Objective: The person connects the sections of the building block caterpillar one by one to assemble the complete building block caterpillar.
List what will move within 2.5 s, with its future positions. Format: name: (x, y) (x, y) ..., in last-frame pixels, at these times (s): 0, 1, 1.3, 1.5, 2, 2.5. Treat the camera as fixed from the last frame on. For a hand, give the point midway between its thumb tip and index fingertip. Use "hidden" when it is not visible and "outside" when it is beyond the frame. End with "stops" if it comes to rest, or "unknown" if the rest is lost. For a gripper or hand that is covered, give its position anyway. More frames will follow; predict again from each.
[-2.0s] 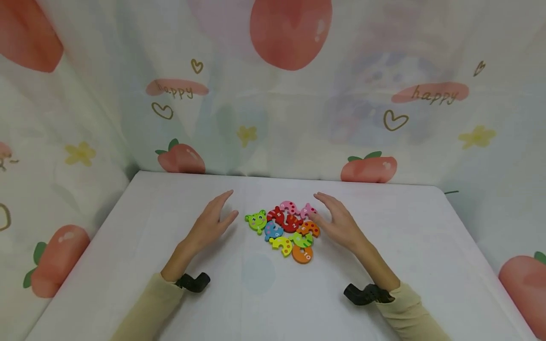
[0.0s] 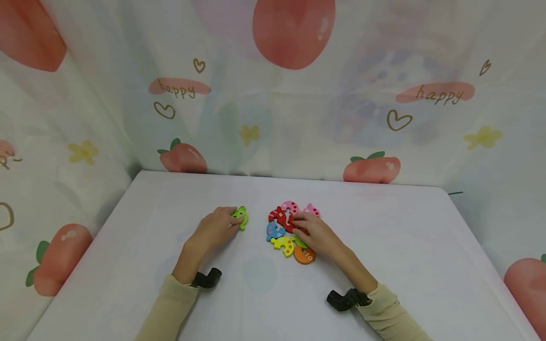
green caterpillar head block: (240, 218) (204, 206) stops
red caterpillar body block: (292, 224) (292, 224) (293, 224) (293, 224) (291, 222) (261, 220)
left hand: (253, 221) (216, 210) stops
right hand: (302, 228) (302, 230) (301, 229) (300, 229) (298, 225) (269, 223)

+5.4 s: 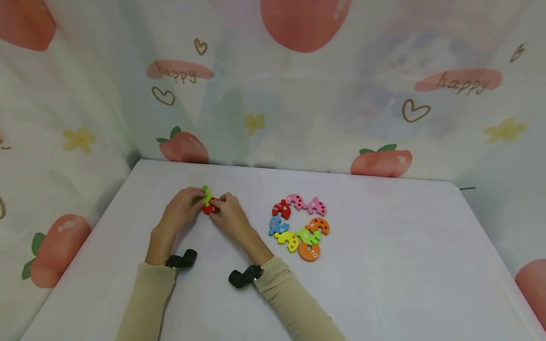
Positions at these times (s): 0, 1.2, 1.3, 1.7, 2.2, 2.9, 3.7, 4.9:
orange dotted caterpillar body block: (319, 225) (319, 225) (319, 225) (319, 227) (317, 227) (323, 229) (326, 224) (238, 200)
right hand: (221, 208) (327, 225) (327, 226) (325, 231) (327, 233) (331, 236) (332, 229) (242, 200)

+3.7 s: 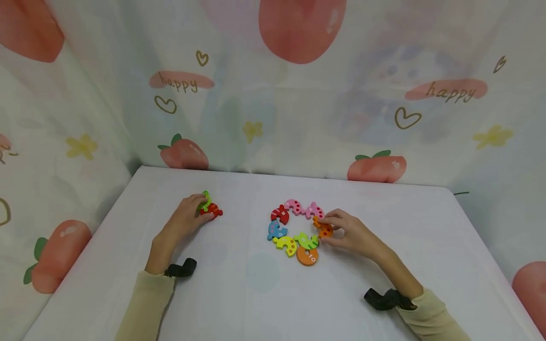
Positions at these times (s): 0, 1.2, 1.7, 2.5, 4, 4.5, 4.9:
orange dotted caterpillar body block: (323, 227) (237, 205) (221, 211) stops
right hand: (329, 232) (241, 204) (226, 209) stops

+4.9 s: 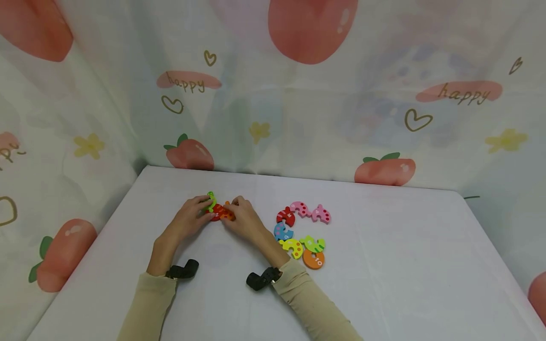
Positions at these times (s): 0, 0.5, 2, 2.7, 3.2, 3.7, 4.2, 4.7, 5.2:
right hand: (233, 213) (236, 210) (326, 217) (329, 217) (329, 217) (328, 217) (328, 216) (328, 215) (319, 210)

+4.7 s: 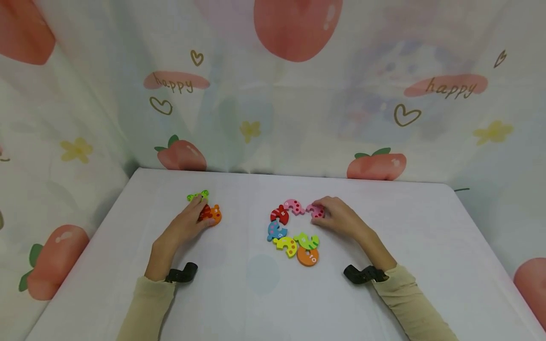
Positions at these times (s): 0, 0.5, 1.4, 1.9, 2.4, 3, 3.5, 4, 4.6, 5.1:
pink dotted caterpillar body block: (317, 211) (307, 205) (251, 203) (229, 195) (220, 201) stops
right hand: (321, 213) (312, 207) (257, 204) (236, 196) (227, 202) (226, 203) (225, 206) (227, 206) (264, 195) (300, 209)

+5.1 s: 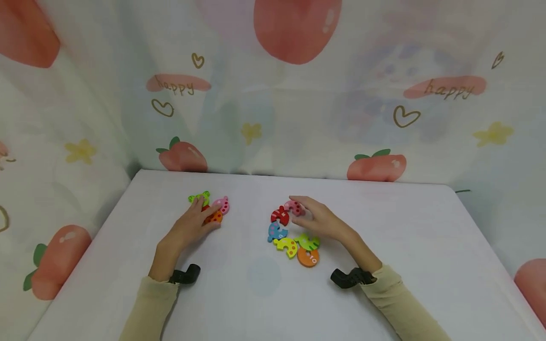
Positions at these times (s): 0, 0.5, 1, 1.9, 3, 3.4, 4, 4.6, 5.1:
light green caterpillar body block: (308, 242) (308, 242) (308, 242) (307, 238) (313, 235) (313, 235) (315, 229) (311, 223) (251, 206)
right hand: (300, 209) (308, 207) (312, 235) (316, 239) (322, 233) (323, 233) (322, 232) (316, 226) (258, 207)

